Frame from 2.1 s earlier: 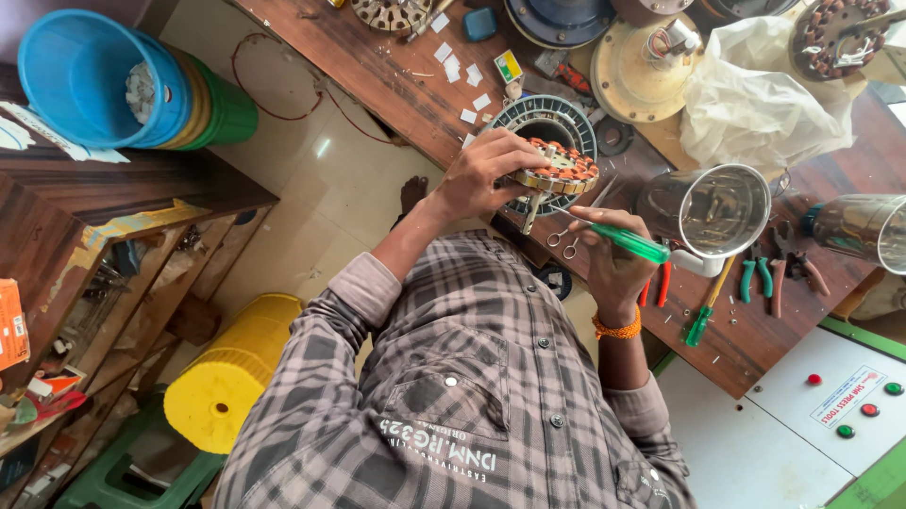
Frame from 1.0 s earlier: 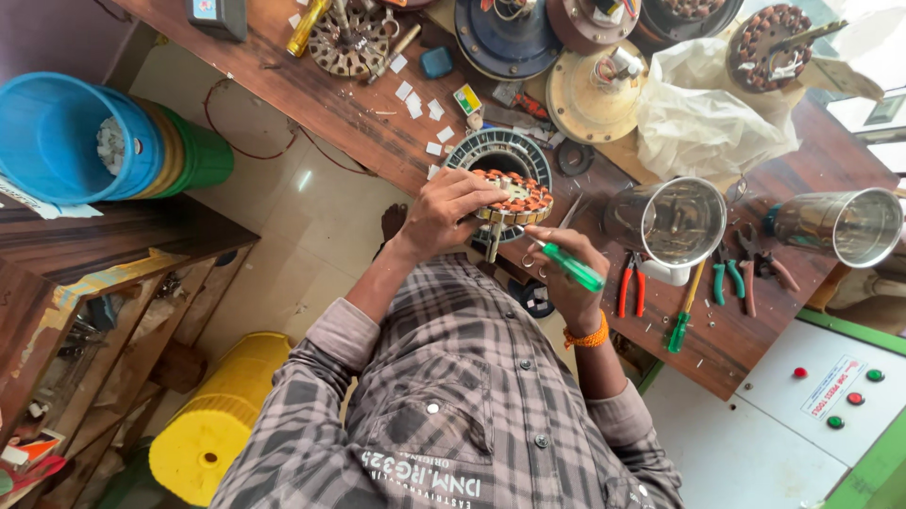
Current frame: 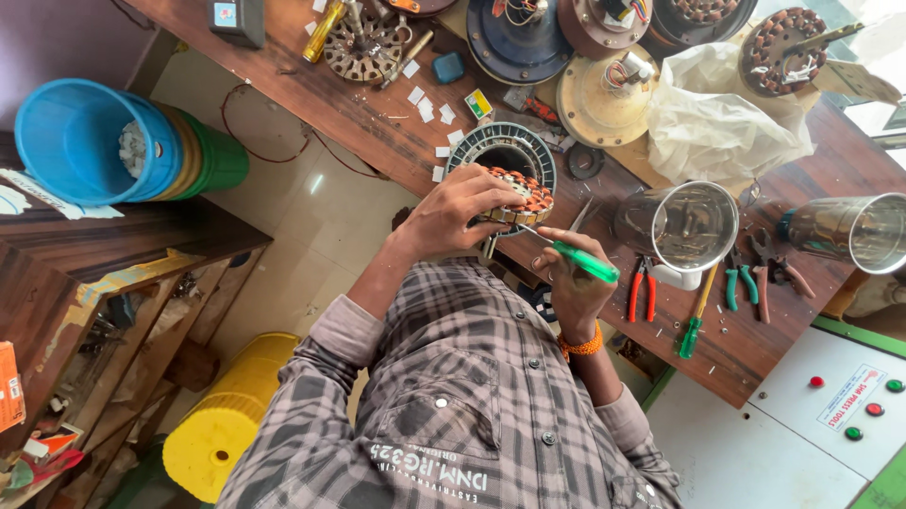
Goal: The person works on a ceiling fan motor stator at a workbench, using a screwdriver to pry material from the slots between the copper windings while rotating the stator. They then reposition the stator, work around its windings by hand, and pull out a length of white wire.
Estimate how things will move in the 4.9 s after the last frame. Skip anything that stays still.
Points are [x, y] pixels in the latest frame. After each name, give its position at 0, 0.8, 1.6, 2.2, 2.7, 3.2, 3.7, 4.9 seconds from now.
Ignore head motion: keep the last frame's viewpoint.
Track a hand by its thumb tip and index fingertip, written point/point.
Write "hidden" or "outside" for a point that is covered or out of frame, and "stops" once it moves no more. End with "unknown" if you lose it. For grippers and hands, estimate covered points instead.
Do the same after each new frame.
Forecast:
copper-wound stator with shaft: [512, 199] [508, 196] [493, 185] [515, 220] [496, 175] [516, 165] [502, 167] [497, 168]
small green-handled screwdriver: [573, 254] [568, 254] [566, 203] stops
blue-grey fan housing with slotted rim: [501, 160] [501, 160] [501, 160] [501, 160] [489, 186] [514, 176] stops
left hand: [506, 231]/[522, 199] [468, 233]/[486, 177] [490, 200]/[486, 172] [491, 199]/[489, 189] [432, 152]/[442, 145] [496, 107]/[504, 101] [493, 129]/[511, 91] [486, 129]/[502, 105]
right hand: [549, 245]/[557, 233] [549, 252]/[545, 244] [578, 226]/[581, 215] [517, 239]/[529, 222] [513, 181]/[505, 161] [637, 199]/[620, 202] [646, 249]/[627, 248] [627, 253]/[606, 253]

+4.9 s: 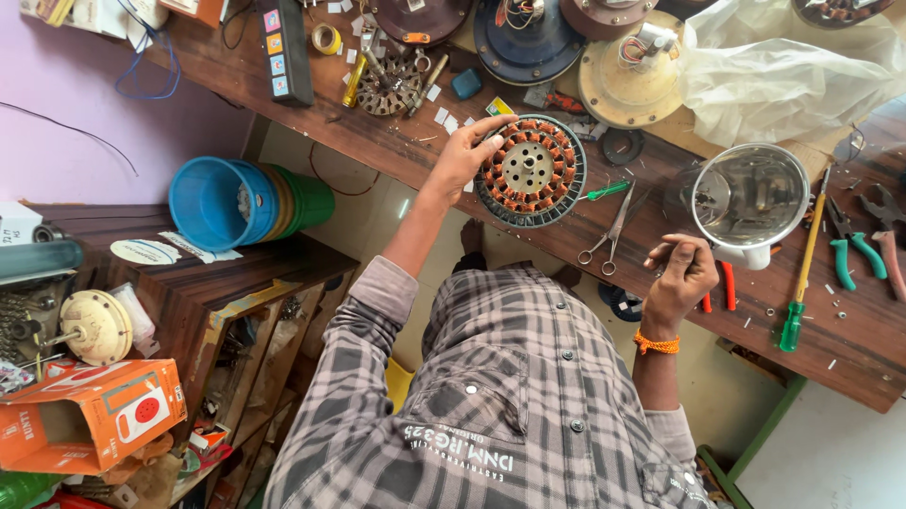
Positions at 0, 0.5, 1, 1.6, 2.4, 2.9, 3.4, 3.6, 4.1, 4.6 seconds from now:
left hand: [511, 133]/[526, 107] [495, 150]/[503, 115] [489, 168]/[493, 134] [475, 149]/[493, 128] [486, 165]/[478, 133] [508, 185]/[474, 145] [517, 190]/[478, 146] [513, 185]/[484, 135] [500, 185]/[475, 141] [512, 178]/[479, 142]
right hand: [689, 235]/[667, 238] [691, 239]/[669, 242] [701, 242]/[674, 244] [703, 243]/[674, 245] [708, 245]/[678, 247] [707, 246]/[676, 249] [699, 239]/[670, 241] [701, 230]/[672, 232] [704, 225]/[675, 230] [699, 230]/[669, 236]

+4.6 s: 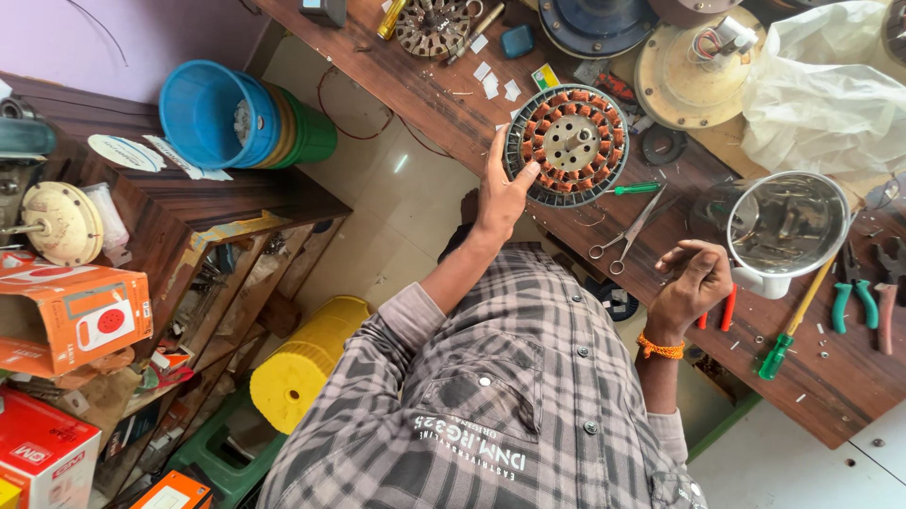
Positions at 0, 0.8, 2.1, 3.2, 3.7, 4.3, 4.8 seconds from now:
copper-wound stator with shaft: [571, 143] [566, 139] [569, 127] [608, 168] [596, 173] [607, 161] [603, 155]
blue-grey fan housing with slotted rim: [566, 147] [562, 144] [567, 136] [593, 167] [586, 171] [594, 159] [590, 153]
left hand: [542, 155]/[515, 108] [547, 168]/[511, 118] [560, 142]/[501, 98] [474, 101]/[484, 97] [496, 136]/[514, 89] [505, 121]/[508, 80] [509, 121]/[506, 94]
right hand: [718, 247]/[684, 246] [715, 261]/[682, 258] [692, 229]/[660, 229] [611, 200]/[668, 167] [600, 204]/[659, 178] [647, 187]/[675, 168] [630, 163]/[686, 140]

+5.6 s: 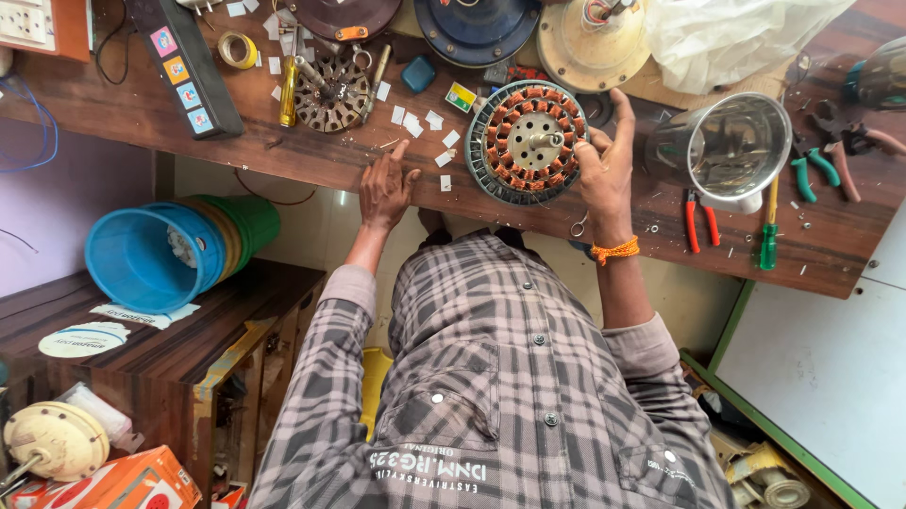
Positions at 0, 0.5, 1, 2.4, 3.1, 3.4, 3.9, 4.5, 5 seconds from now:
small white insulation paper piece: hidden hidden hidden hidden hidden hidden [434, 192] [434, 200] [448, 208]
left hand: [433, 151]/[413, 108] [434, 144]/[417, 103] [433, 139]/[415, 100] [432, 137]/[414, 100] [432, 136]/[414, 99] [440, 135]/[420, 90] [443, 205]/[454, 176] [438, 205]/[451, 176] [445, 201]/[452, 194]
right hand: [574, 127]/[620, 58] [572, 105]/[598, 40] [566, 108]/[580, 51] [536, 76]/[548, 52] [508, 77]/[524, 37] [566, 74]/[572, 40] [657, 126]/[656, 118] [572, 230]/[568, 224] [544, 248]/[534, 235]

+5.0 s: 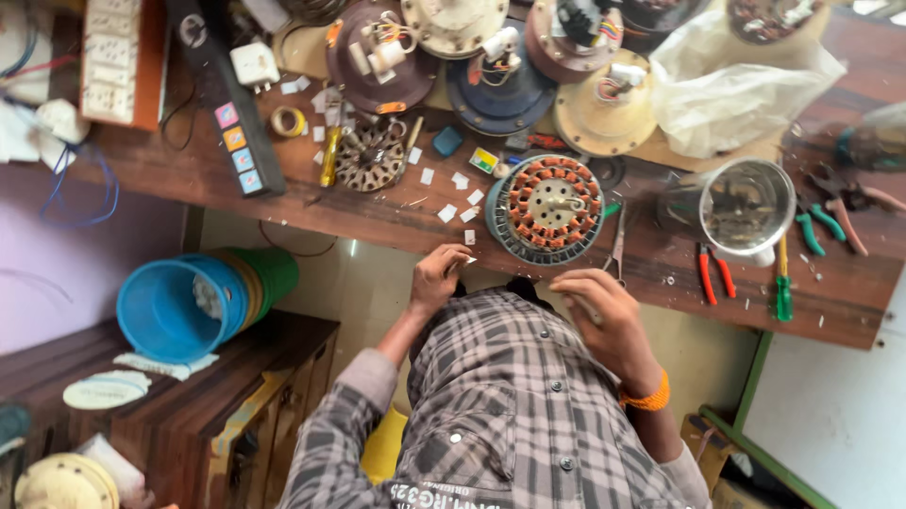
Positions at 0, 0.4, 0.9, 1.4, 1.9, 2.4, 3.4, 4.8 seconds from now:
copper-wound stator with shaft: [552, 204] [552, 204] [552, 204] [552, 204] [552, 204] [552, 204] hidden [579, 209]
blue-grey fan housing with slotted rim: [544, 212] [544, 212] [544, 212] [544, 212] [544, 212] [544, 212] hidden [569, 216]
small white insulation paper piece: [470, 260] [527, 282] [551, 292] [541, 292] [556, 306] [561, 293] [624, 273] [630, 241]
left hand: [467, 254]/[474, 248] [514, 284]/[524, 276] [546, 293]/[550, 281] [534, 292]/[532, 293] [558, 311]/[547, 306] [555, 298]/[548, 289] unknown
right hand: [565, 299]/[557, 287] [528, 287]/[532, 278] [552, 293]/[559, 292] [550, 308]/[551, 288] [559, 300]/[559, 301] [561, 297]/[560, 286] [631, 272]/[637, 272] [632, 231]/[639, 233]

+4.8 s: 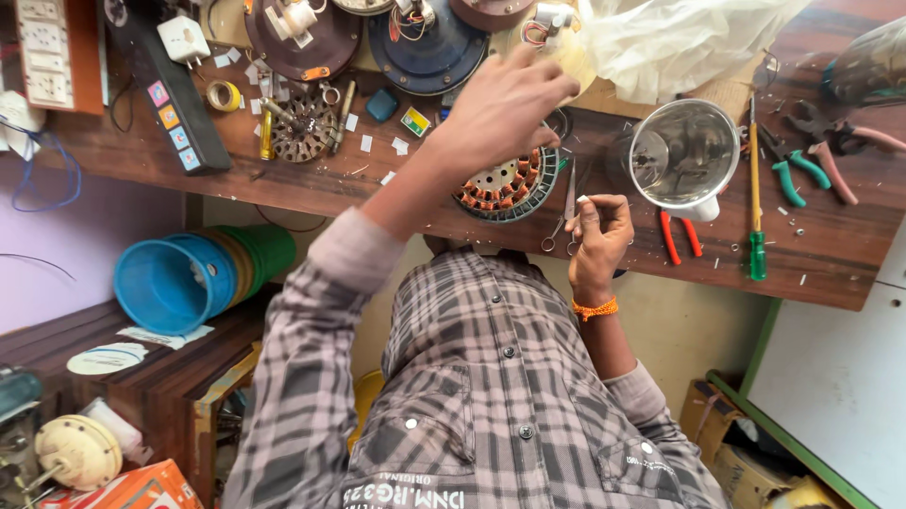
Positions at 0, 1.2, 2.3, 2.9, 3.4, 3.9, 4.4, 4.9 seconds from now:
copper-wound stator with shaft: [498, 170] [498, 170] [535, 189] [536, 179] [543, 181] [542, 188] stops
blue-grey fan housing with slotted rim: [507, 184] [507, 184] [540, 195] [540, 178] stops
small white insulation paper piece: [583, 201] [546, 226] [559, 255] [554, 238] [563, 245] [560, 251] [567, 254] hidden
left hand: [550, 139]/[558, 97] [432, 248]/[434, 244] [543, 262]/[543, 180] [549, 244]/[547, 173] [548, 249]/[552, 178] stops
right hand: [585, 190]/[593, 191] [549, 230]/[555, 228] [561, 251]/[563, 256] [558, 240]/[559, 240] [572, 243]/[570, 239] [566, 248]/[568, 247] [575, 253]/[579, 252] [568, 248]/[572, 248]

